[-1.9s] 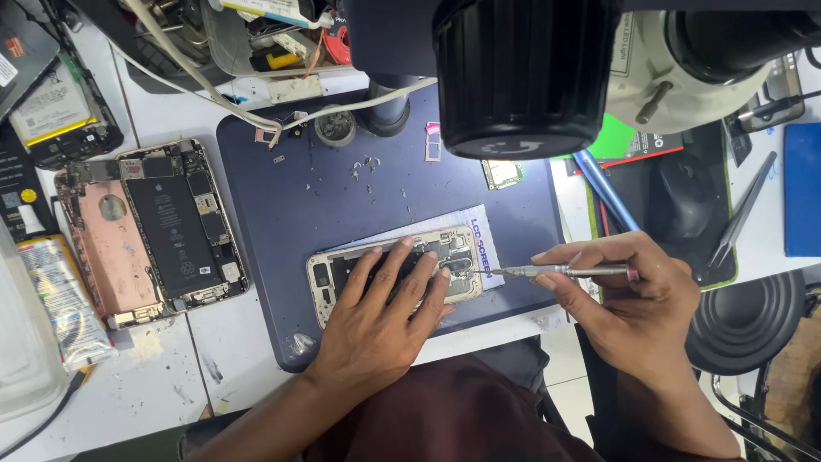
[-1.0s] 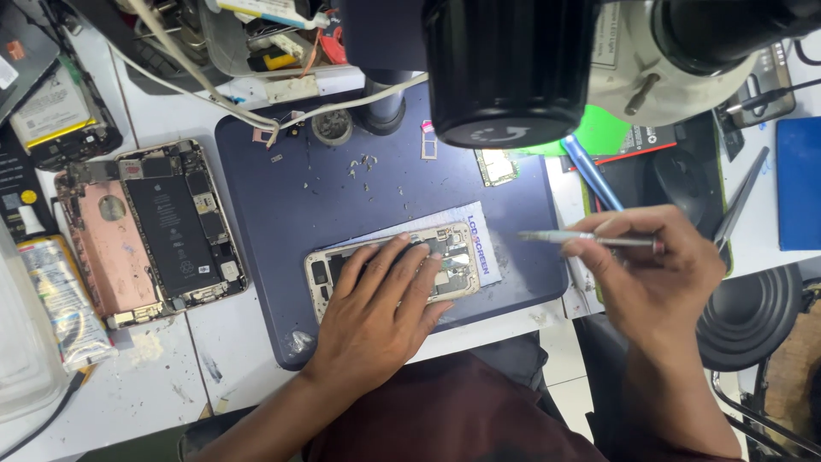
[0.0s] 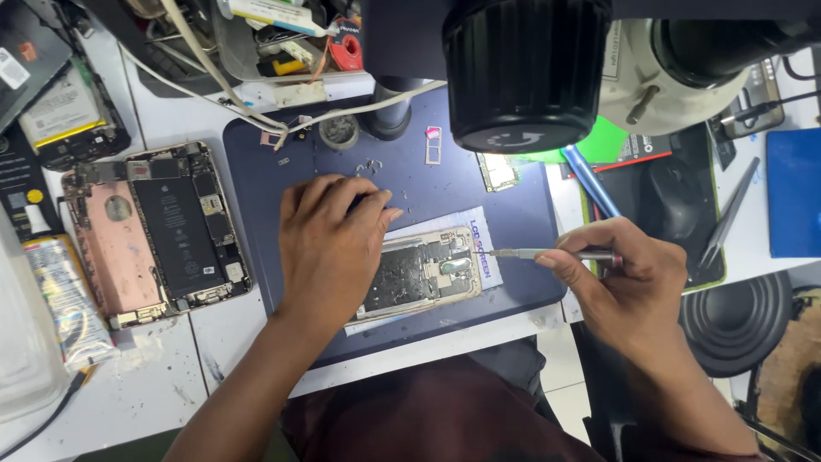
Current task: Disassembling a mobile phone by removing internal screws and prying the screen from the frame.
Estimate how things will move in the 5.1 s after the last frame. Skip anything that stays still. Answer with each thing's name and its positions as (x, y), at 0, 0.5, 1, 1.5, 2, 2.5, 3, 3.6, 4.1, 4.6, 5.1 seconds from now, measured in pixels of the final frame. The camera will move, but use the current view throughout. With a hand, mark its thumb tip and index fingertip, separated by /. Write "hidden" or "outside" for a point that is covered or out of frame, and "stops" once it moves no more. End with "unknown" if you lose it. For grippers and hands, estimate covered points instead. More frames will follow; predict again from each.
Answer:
silver precision screwdriver with red cap: (545, 254) (506, 254) (491, 254) (486, 250) (497, 246) (527, 252) (491, 277) (495, 287) (492, 286) (490, 285) (528, 279)
left hand: (395, 209)/(386, 199) (457, 289)/(442, 263) (454, 289)/(440, 263) (455, 287)/(441, 264) (432, 245)/(392, 240) (445, 261)/(451, 246) (416, 241)/(417, 218) (449, 287)/(447, 262) (449, 287)/(450, 262) (451, 287)/(447, 262) (455, 281)/(454, 275)
right hand: (542, 253)/(567, 253) (491, 271)/(533, 262) (512, 282)/(475, 238) (503, 268)/(480, 260) (510, 281)/(482, 237) (521, 279)/(515, 252) (502, 292)/(513, 285) (486, 305)/(543, 303) (509, 311)/(444, 267) (490, 321)/(478, 271) (525, 302)/(502, 271)

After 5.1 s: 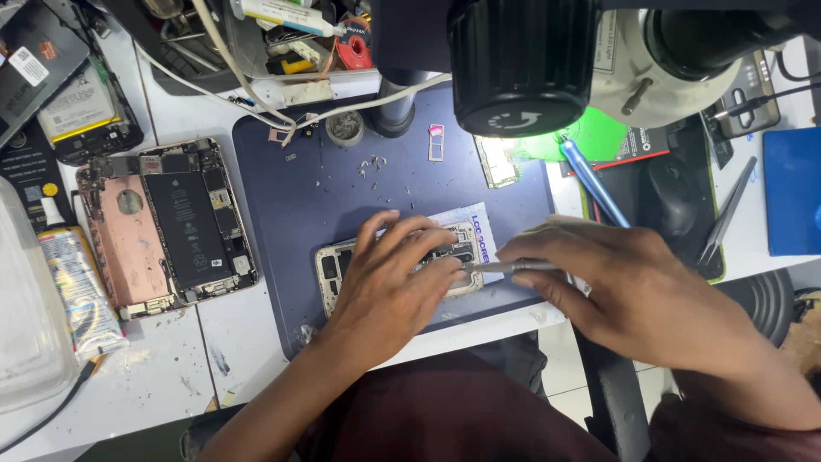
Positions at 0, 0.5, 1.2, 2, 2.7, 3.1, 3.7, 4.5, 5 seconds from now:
silver precision screwdriver with red cap: (526, 267) (510, 167) (520, 172) stops
small dark phone circuit board: (454, 259) (454, 259) (458, 252) (439, 253) (446, 251) (450, 249) (451, 264) (442, 280) (441, 279)
left hand: (455, 272)/(454, 266) (408, 217)/(402, 200) (448, 267)/(445, 261) (445, 294)/(427, 256) (436, 263)/(431, 257) (434, 262)/(432, 252) (442, 274)/(442, 262) (426, 287)/(431, 289) (425, 288)/(429, 289)
right hand: (523, 287)/(500, 258) (519, 173)/(519, 175) (473, 266)/(473, 246) (462, 262)/(456, 234) (462, 255)/(463, 240) (465, 254)/(464, 236) (466, 272)/(470, 265) (494, 261)/(497, 263) (492, 261)/(494, 263)

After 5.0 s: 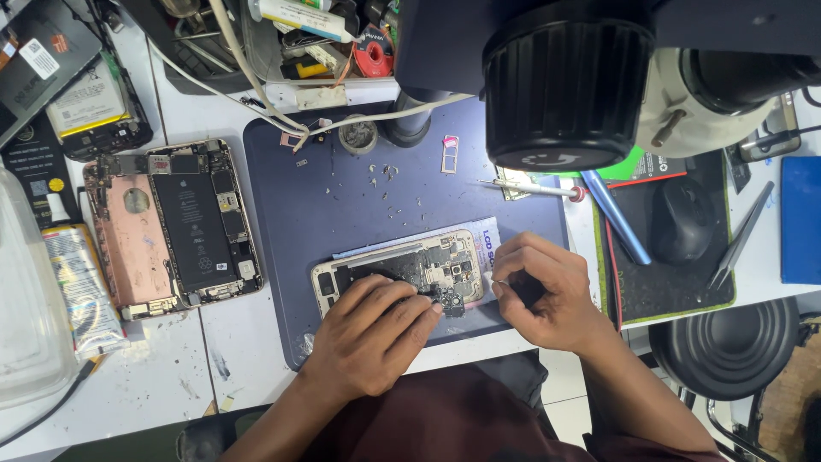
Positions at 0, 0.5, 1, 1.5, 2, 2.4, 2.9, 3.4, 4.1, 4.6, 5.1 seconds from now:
small dark phone circuit board: (449, 302) (448, 302) (447, 302) (447, 303) (449, 301) (450, 305) (452, 304) (451, 303) (450, 303) (448, 297) (455, 270)
left hand: (431, 308)/(436, 309) (433, 311)/(432, 314) (433, 313)/(433, 315) (434, 312)/(434, 314) (437, 312)/(437, 312) (434, 315)/(436, 314) (432, 317)/(436, 315) (433, 315)/(436, 313) (431, 313)/(434, 313) (444, 305)/(435, 306) (452, 281)/(451, 253)
right hand: (500, 281)/(502, 284) (497, 281)/(499, 283) (497, 282)/(499, 283) (498, 283)/(498, 283) (488, 283)/(484, 273) (485, 285)/(480, 273) (481, 294)/(474, 278) (480, 294)/(466, 275) (479, 291)/(464, 274) (484, 292)/(462, 274) (497, 277)/(482, 264)

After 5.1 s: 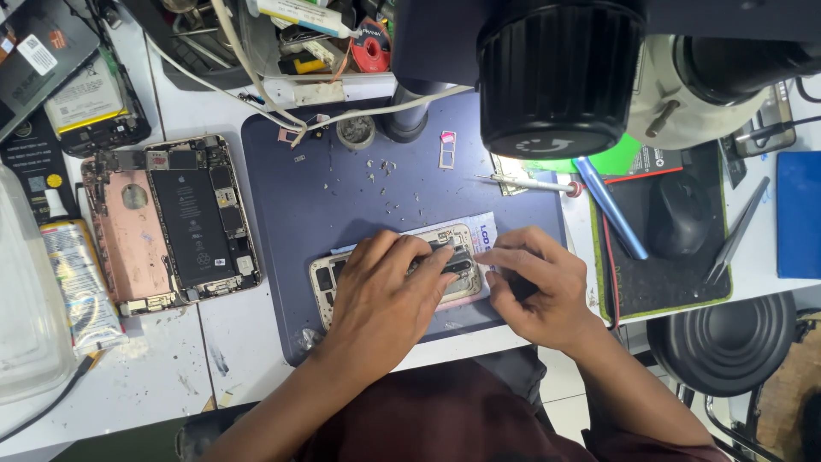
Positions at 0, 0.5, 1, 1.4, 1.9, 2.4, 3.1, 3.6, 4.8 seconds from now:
left hand: (451, 275)/(449, 246) (438, 269)/(448, 257) (442, 270)/(450, 267) (439, 270)/(450, 267) (456, 294)/(450, 261) (457, 299)/(446, 264) (461, 303)/(451, 270) (471, 294)/(449, 268) (449, 264)/(461, 247)
right hand: (496, 270)/(480, 258) (476, 272)/(467, 253) (476, 265)/(465, 260) (477, 264)/(465, 259) (508, 269)/(477, 259) (493, 278)/(468, 266) (505, 271)/(482, 252) (482, 265)/(474, 247) (492, 261)/(479, 253)

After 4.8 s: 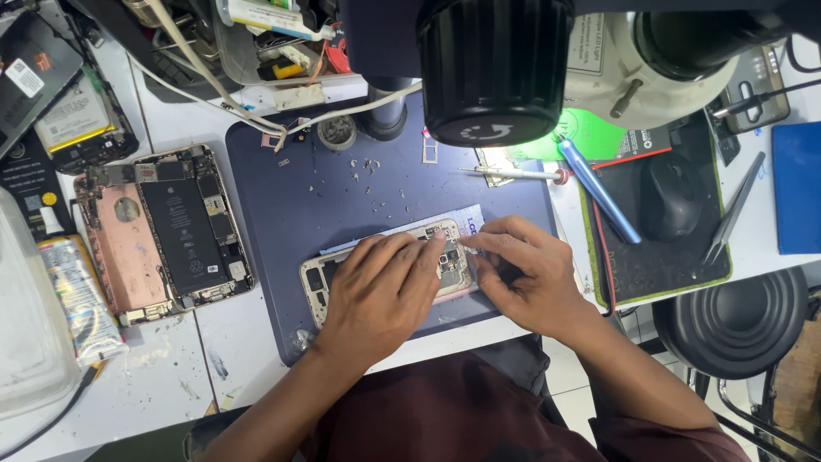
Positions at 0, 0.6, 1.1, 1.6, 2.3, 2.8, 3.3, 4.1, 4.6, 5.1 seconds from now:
left hand: (433, 258)/(443, 241) (417, 240)/(429, 227) (418, 245)/(429, 232) (419, 247)/(432, 234) (447, 286)/(447, 274) (452, 286)/(445, 264) (451, 286)/(447, 265) (458, 296)/(443, 262) (452, 298)/(444, 262) (452, 301)/(447, 263)
right hand: (478, 254)/(464, 246) (471, 272)/(461, 271) (468, 268)/(458, 269) (470, 270)/(454, 264) (472, 266)/(459, 261) (470, 269)/(461, 251) (463, 267)/(460, 247) (465, 277)/(458, 253) (476, 281)/(459, 258) (475, 279)/(461, 253)

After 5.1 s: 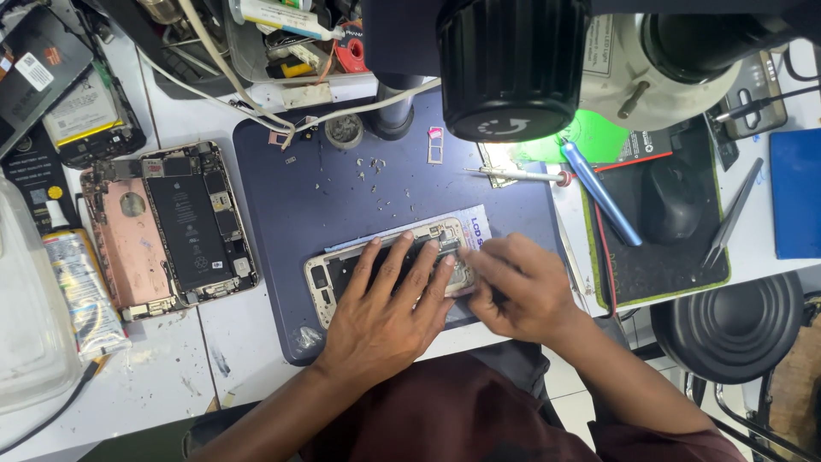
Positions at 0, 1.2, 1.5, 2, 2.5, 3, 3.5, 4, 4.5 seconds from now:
left hand: (455, 298)/(451, 260) (443, 269)/(439, 258) (441, 276)/(440, 261) (445, 276)/(439, 254) (448, 277)/(439, 255) (447, 275)/(441, 256) (448, 274)/(444, 263) (442, 286)/(442, 272) (455, 310)/(450, 270)
right hand: (478, 277)/(465, 250) (471, 264)/(456, 248) (472, 265)/(460, 251) (473, 275)/(464, 277) (475, 272)/(466, 277) (469, 276)/(467, 280) (473, 287)/(462, 277) (483, 298)/(473, 274) (471, 298)/(463, 272)

